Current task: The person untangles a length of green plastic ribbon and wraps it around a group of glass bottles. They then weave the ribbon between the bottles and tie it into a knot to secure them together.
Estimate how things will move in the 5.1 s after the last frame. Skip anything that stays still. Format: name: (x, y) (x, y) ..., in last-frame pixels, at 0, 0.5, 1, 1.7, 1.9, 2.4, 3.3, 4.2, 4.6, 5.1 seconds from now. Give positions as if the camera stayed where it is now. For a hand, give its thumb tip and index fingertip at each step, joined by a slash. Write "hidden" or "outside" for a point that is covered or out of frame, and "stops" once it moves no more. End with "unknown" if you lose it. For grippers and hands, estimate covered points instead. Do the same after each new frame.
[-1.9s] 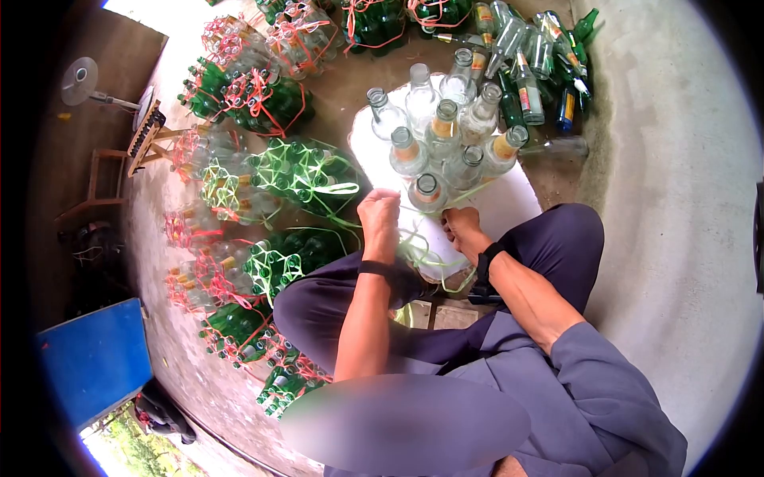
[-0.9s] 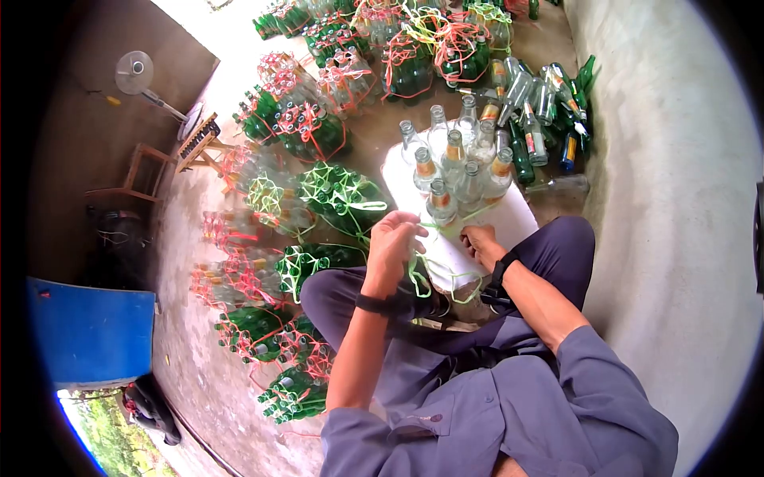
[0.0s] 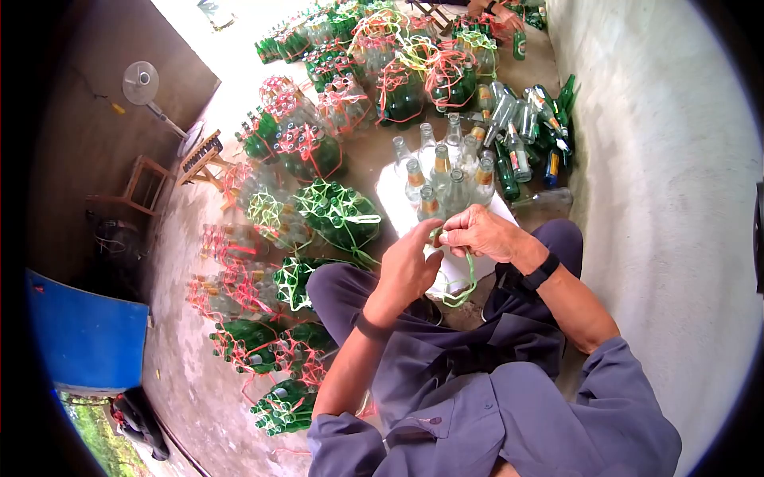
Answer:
green plastic ribbon: (451, 253) (450, 194) (438, 214) (451, 227) (452, 237) (443, 246) (428, 264) (412, 202) (411, 209) (427, 218)
left hand: (440, 250)/(438, 228) (423, 222)/(426, 231) (416, 212)/(424, 186) (435, 193)/(424, 183) (438, 191)/(426, 183) (441, 194)/(431, 184) (430, 222)/(430, 227) (393, 189)/(395, 189) (391, 202)/(391, 204) (436, 229)/(436, 233)
right hand: (442, 236)/(439, 244) (464, 190)/(458, 198) (440, 205)/(442, 217) (464, 224)/(460, 230) (471, 241)/(472, 245) (457, 279)/(463, 277) (446, 276)/(446, 284) (423, 197)/(432, 189) stops

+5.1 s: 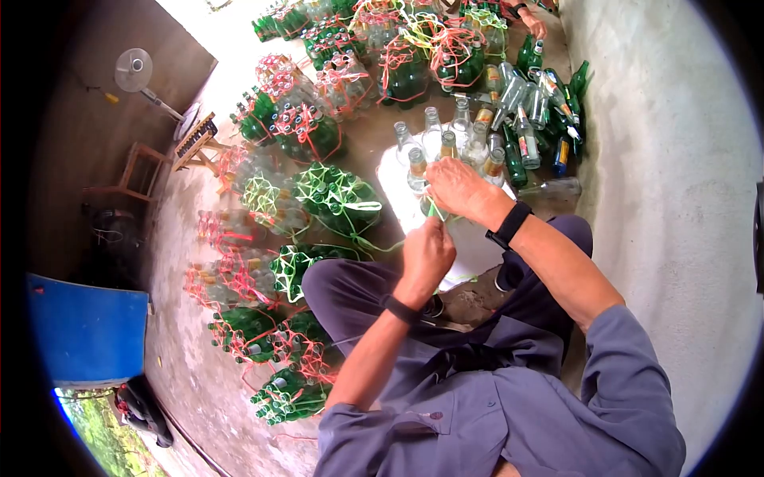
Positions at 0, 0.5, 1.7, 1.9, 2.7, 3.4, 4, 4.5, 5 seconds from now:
green plastic ribbon: (432, 212) (415, 221) (443, 253) (439, 243) (451, 117) (494, 115) (469, 197) (455, 191) (453, 192)
left hand: (442, 225)/(442, 229) (381, 196)/(381, 202) (441, 271)/(446, 253) (421, 262)/(427, 242) (360, 139)/(364, 143) (429, 93)/(423, 96) (392, 131)/(392, 141) (412, 210)/(417, 224) (446, 247)/(448, 241)
right hand: (426, 186)/(437, 179) (427, 189)/(430, 183) (456, 253)/(446, 244) (459, 240)/(461, 234) (512, 161)/(499, 174) (520, 161)/(508, 171) (504, 172)/(497, 176) (475, 192)/(468, 201) (433, 206)/(430, 213)

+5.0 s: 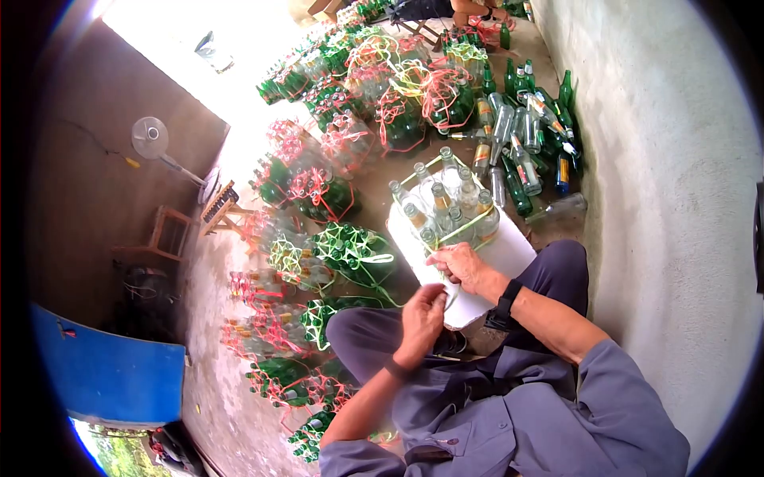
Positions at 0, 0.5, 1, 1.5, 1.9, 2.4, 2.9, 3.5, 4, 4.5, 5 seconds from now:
green plastic ribbon: (444, 240) (462, 227) (459, 226) (457, 227) (457, 227) (458, 228) (452, 232) (451, 231) (455, 239) stops
left hand: (443, 290)/(445, 284) (430, 206)/(418, 193) (422, 214)/(420, 197) (422, 216)/(419, 197) (420, 216)/(419, 194) (430, 215)/(428, 203) (437, 216)/(433, 221) (445, 236)/(442, 232) (438, 234)/(441, 231) (434, 232)/(439, 233) (431, 234)/(436, 234)
right hand: (429, 254)/(428, 261) (432, 250)/(440, 263) (439, 254)/(446, 270) (446, 256)/(453, 274) (455, 267)/(455, 267) (458, 241)/(466, 247) (455, 231)/(464, 235) (455, 225)/(466, 228) (460, 240)/(467, 254) (446, 221)/(459, 207) (441, 218)/(457, 218)

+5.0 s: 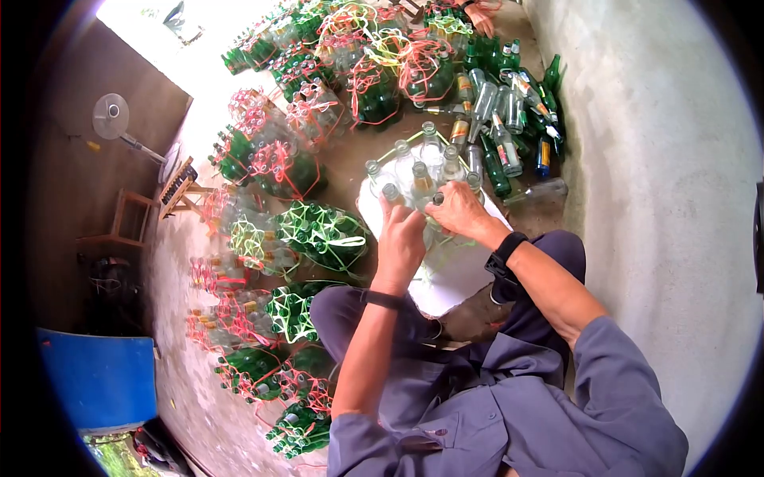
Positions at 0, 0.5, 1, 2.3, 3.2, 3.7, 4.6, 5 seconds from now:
right hand: (426, 202)/(442, 202) (433, 206)/(445, 205) (435, 217)/(440, 216) (406, 158)/(408, 142) (405, 150)/(411, 137) (398, 150)/(409, 136) (415, 169)/(420, 162) (423, 163)/(437, 148)

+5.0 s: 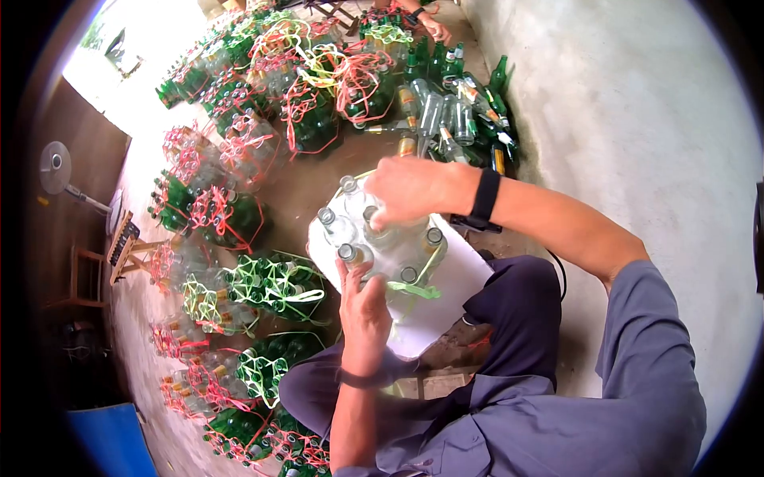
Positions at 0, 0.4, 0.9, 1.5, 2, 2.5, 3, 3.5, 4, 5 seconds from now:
green plastic ribbon: (408, 289) (412, 289) (425, 276) (430, 275) (410, 290) stops
clear unlabeled glass bottle: (503, 200) (503, 200) (503, 200) (503, 200) (508, 199) (506, 202) (512, 149) (430, 226) (408, 227) (395, 227)
right hand: (379, 217)/(393, 195) (488, 194)/(495, 186) (476, 217)/(476, 214) (480, 231)/(480, 225) (492, 214)/(491, 205) (518, 185)/(521, 180) (604, 131)/(590, 124) (473, 210)/(468, 197) (408, 213)/(431, 201) (363, 188)/(380, 176)

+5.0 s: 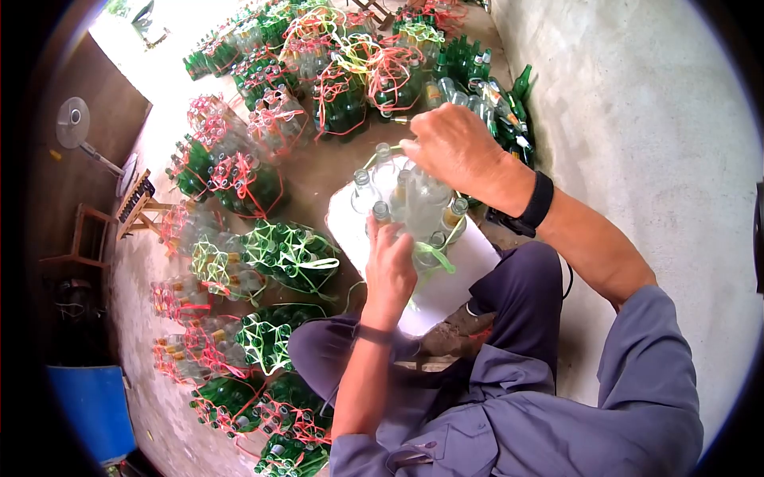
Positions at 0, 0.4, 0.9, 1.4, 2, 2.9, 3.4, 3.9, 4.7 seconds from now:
clear unlabeled glass bottle: (426, 191) (432, 200) (428, 193) (420, 213) (419, 211) (417, 211) (417, 210) (418, 216) (417, 228)
right hand: (408, 146)/(423, 139) (422, 172)/(442, 164) (409, 152)/(431, 153) (394, 191)/(413, 181) (393, 174)/(407, 170) (395, 167)/(409, 163) (399, 167)/(415, 165) (391, 175)/(408, 171) (406, 218)/(413, 205)

